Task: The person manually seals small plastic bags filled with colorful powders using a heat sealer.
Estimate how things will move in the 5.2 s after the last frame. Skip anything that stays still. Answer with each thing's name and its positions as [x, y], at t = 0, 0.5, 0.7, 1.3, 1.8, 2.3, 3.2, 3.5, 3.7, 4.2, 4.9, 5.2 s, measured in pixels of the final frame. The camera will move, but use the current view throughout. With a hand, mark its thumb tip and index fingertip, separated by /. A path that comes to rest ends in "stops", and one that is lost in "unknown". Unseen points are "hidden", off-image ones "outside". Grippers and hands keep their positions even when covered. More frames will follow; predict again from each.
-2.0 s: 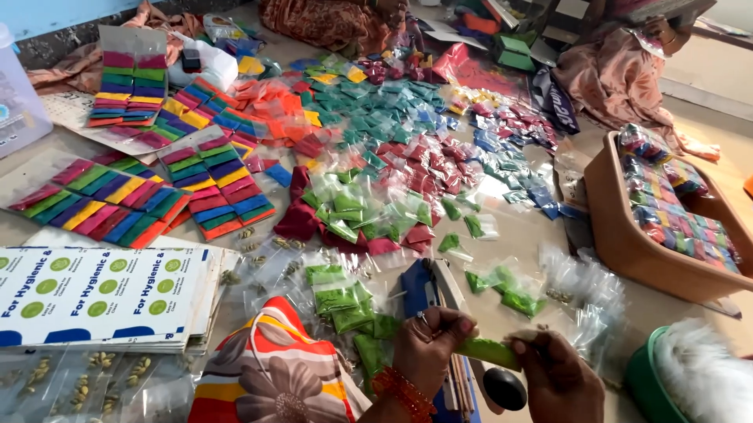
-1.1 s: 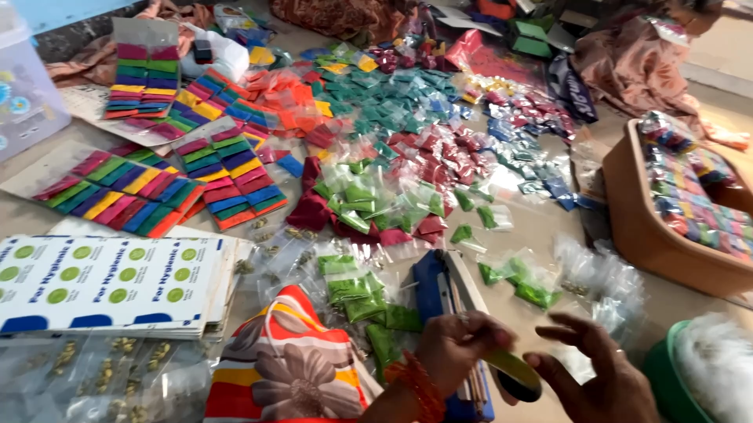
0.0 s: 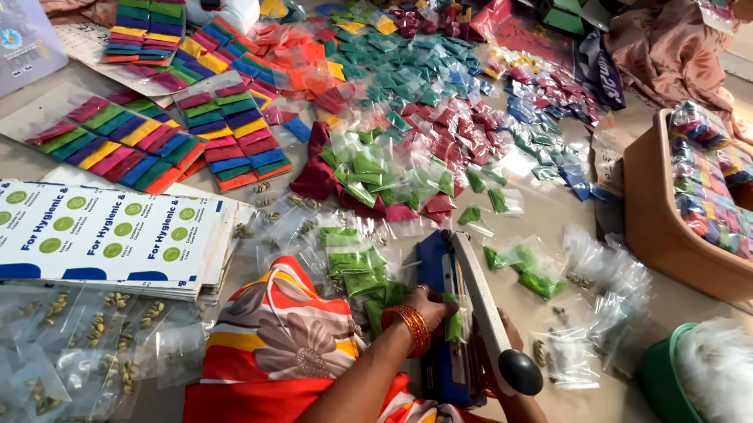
green powder packet: [454, 320] [452, 313] [451, 310] [442, 315] [435, 298] [439, 293] [448, 305] [357, 255] stops
green powder packet: hidden hidden hidden hidden [523, 270] [523, 289] [513, 338] [510, 330] [520, 326] [518, 317] [509, 321] [503, 325]
left hand: [456, 306]/[443, 302] [452, 298]/[438, 294] [451, 298]/[437, 295] [445, 302]/[434, 304] [454, 315]/[413, 286] [457, 304]/[419, 276] [453, 296]/[444, 292] [377, 251]/[361, 267] [415, 251]/[375, 229] [518, 316]/[519, 296] [530, 292]/[524, 281] [544, 298]/[537, 295]
right hand: [482, 325]/[486, 311] [479, 323]/[499, 289] [473, 329]/[498, 292] [468, 330]/[490, 309] [524, 275]/[543, 256] [538, 286]/[541, 289] [529, 340]/[533, 339] [529, 328]/[534, 321] [540, 328]/[537, 323] [568, 303]/[566, 291] [529, 335]/[520, 331] [523, 337]/[510, 334]

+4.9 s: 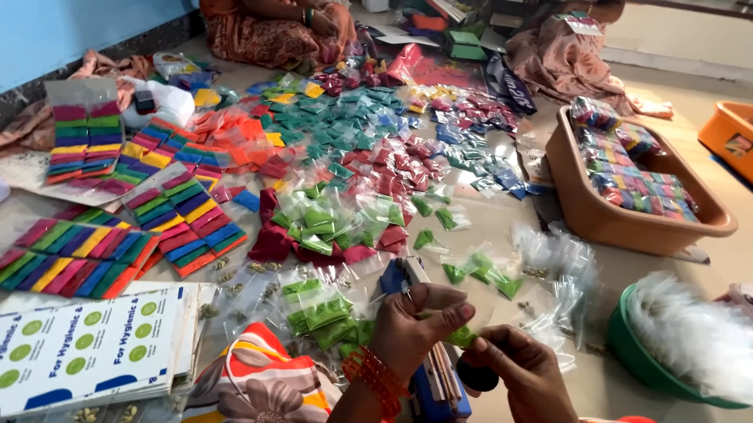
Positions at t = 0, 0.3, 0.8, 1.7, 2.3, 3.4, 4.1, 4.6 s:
green powder packet: [461, 336] [459, 340] [472, 336] [469, 332] [472, 340] [411, 332] [410, 329] [410, 340]
left hand: [464, 306]/[460, 296] [476, 309]/[473, 307] [478, 312]/[478, 312] [450, 296]/[446, 307] [398, 311]/[399, 316] [414, 321]/[405, 322] [407, 324]/[406, 331] [403, 321]/[407, 330]
right hand: [487, 343]/[479, 341] [479, 347]/[469, 347] [484, 347]/[476, 341] [511, 322]/[504, 308] [482, 328]/[486, 322] [430, 346]/[444, 304] [434, 332]/[451, 312] [465, 318]/[456, 319]

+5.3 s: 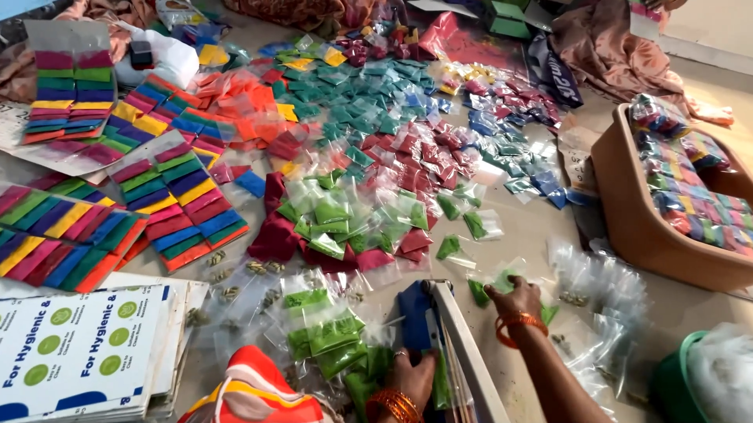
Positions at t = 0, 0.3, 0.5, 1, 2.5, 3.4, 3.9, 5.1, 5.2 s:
green powder packet: [441, 378] [436, 378] [438, 377] [436, 377] [261, 271] stops
green powder packet: [479, 291] [475, 290] [484, 289] [531, 378] outside outside outside [526, 373] [509, 374]
left hand: [434, 349]/[410, 358] [436, 347]/[413, 355] [431, 345]/[419, 359] [450, 369]/[433, 367] [516, 399]/[537, 405] [531, 409]/[555, 398] outside [413, 335]/[411, 336] [431, 342]/[425, 347]
right hand: [485, 286]/[511, 279] [478, 285]/[490, 281] [489, 282]/[494, 282] [537, 363]/[532, 357] outside/[593, 386] outside/[631, 403] outside/[631, 409] [558, 343]/[556, 343] [506, 345]/[501, 348]

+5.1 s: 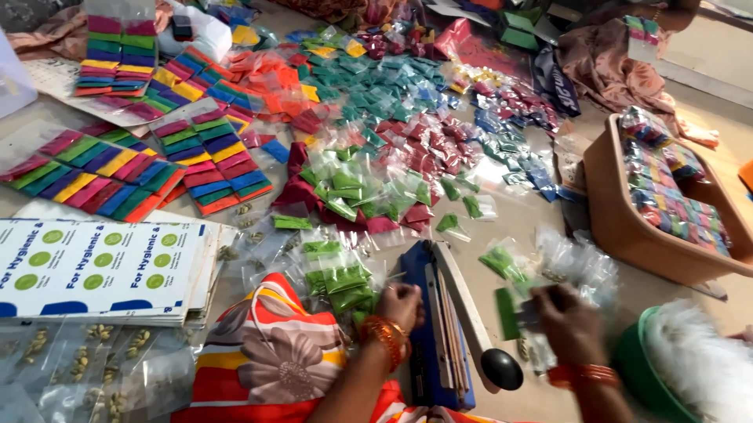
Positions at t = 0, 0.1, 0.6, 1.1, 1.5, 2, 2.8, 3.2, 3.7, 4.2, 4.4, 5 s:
green powder packet: [509, 313] [494, 314] [434, 320] [426, 314] [425, 311] [425, 311] [425, 301] [422, 308] [427, 299] [431, 303] [435, 309] [416, 283]
green powder packet: [519, 280] [519, 280] [519, 280] [519, 280] [519, 280] [519, 280] [481, 291] [486, 329] [487, 327] [483, 332] [487, 338] [479, 321]
green powder packet: [498, 261] [498, 261] [498, 261] [498, 261] [498, 261] [498, 261] [466, 271] [472, 291] stops
left hand: [416, 283]/[414, 286] [430, 293]/[424, 299] [435, 307]/[421, 308] [425, 302]/[413, 301] [415, 299]/[410, 304] [421, 298]/[401, 296] [436, 308]/[395, 286] [439, 302]/[394, 273] [440, 316]/[396, 283] [427, 295]/[418, 298] [427, 286]/[419, 292] [362, 261]/[329, 257]
right hand: [538, 292]/[536, 294] [494, 298]/[489, 302] [494, 300]/[482, 300] [444, 344]/[463, 299] [440, 333]/[463, 307] [472, 289]/[477, 268] [470, 298]/[483, 271] [479, 319]/[503, 297] [503, 325]/[507, 325] [496, 325]/[494, 321] [492, 329]/[498, 330] [503, 310]/[499, 309]

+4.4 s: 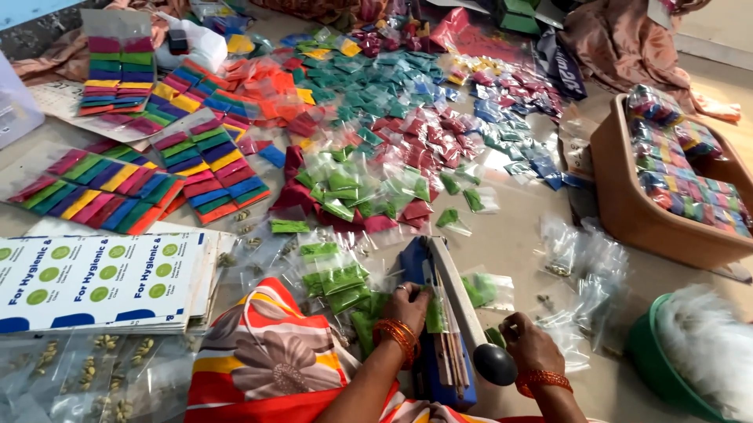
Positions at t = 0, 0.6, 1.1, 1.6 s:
green powder packet: [434, 311] [409, 287] [381, 259] [381, 259]
green powder packet: [495, 336] [486, 319] [492, 299] [500, 290]
left hand: [430, 287]/[423, 292] [361, 265]/[328, 263] [437, 274]/[435, 259] [485, 295]/[481, 282]
right hand: [501, 326]/[508, 328] [511, 306]/[507, 305] [529, 270]/[518, 268] [547, 280]/[536, 263]

